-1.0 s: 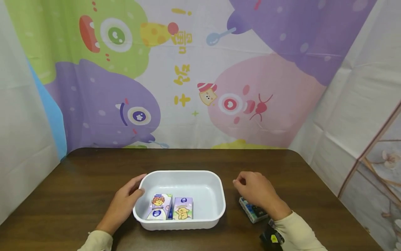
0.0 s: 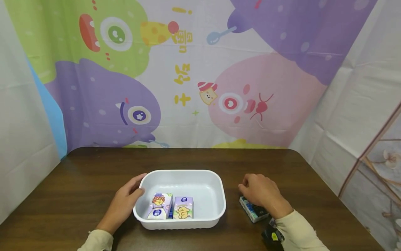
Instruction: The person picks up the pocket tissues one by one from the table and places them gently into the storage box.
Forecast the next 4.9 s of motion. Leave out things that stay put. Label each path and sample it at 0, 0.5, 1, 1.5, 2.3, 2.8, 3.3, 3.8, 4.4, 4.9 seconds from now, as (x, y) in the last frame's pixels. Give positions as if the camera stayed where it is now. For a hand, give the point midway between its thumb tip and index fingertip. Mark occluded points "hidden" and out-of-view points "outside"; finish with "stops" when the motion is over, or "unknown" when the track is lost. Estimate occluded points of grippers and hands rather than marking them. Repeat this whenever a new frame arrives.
blue-green floral tissue pack with black label: (254, 210) (254, 210) (254, 210) (254, 210) (253, 210) (252, 210) (250, 208) (248, 208) (246, 210) (242, 208)
right hand: (238, 183) (244, 184) (242, 187) (243, 191) (244, 195) (242, 193) (240, 191) (237, 191) (233, 190) (232, 188)

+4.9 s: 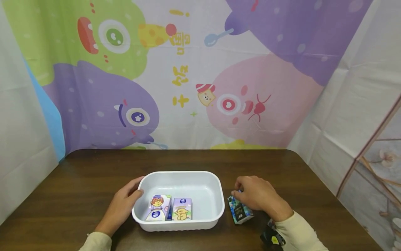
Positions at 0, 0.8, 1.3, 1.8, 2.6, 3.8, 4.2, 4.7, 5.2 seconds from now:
blue-green floral tissue pack with black label: (240, 208) (234, 201) (233, 196) (233, 191) (233, 183) (226, 181) (218, 186) (209, 191) (196, 196)
right hand: (230, 189) (231, 184) (232, 181) (234, 176) (236, 169) (232, 166) (224, 171) (214, 175) (201, 179)

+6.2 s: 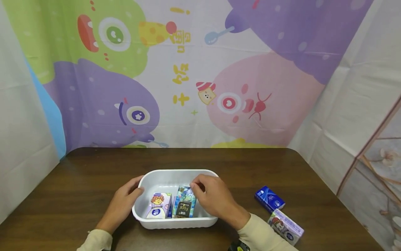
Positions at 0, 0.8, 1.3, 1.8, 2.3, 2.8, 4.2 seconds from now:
right hand: (190, 183) (187, 187) (186, 185) (187, 184) (188, 186) (189, 188) (218, 190)

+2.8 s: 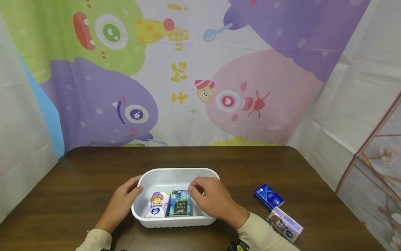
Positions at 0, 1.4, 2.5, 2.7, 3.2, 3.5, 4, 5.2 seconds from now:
right hand: (188, 186) (217, 188) (246, 206) (249, 206) (254, 202) (258, 204) (260, 206) (259, 207)

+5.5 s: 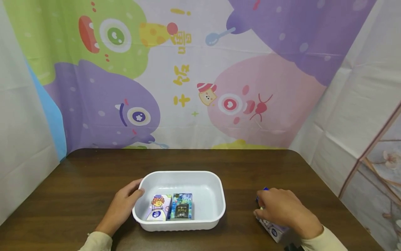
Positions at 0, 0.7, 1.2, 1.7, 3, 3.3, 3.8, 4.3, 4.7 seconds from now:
lavender cartoon tissue pack: (273, 228) (260, 224) (256, 221) (252, 220) (251, 219) (250, 218) (249, 217) (244, 214) (240, 214)
right hand: (253, 206) (243, 202) (239, 200) (237, 199) (238, 197) (237, 197) (235, 195) (230, 193) (227, 193)

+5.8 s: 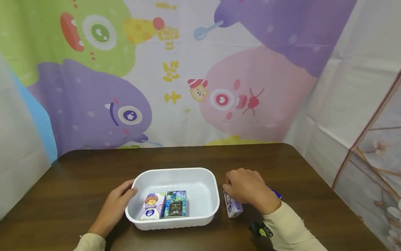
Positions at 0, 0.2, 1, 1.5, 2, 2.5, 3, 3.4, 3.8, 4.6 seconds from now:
lavender cartoon tissue pack: (232, 204) (233, 204) (229, 200) (228, 198) (227, 194) (229, 190) (228, 188) (229, 186) (229, 183) (226, 179)
right hand: (223, 184) (223, 183) (226, 180) (226, 179) (226, 176) (229, 172) (228, 170) (229, 168) (230, 166) (228, 161)

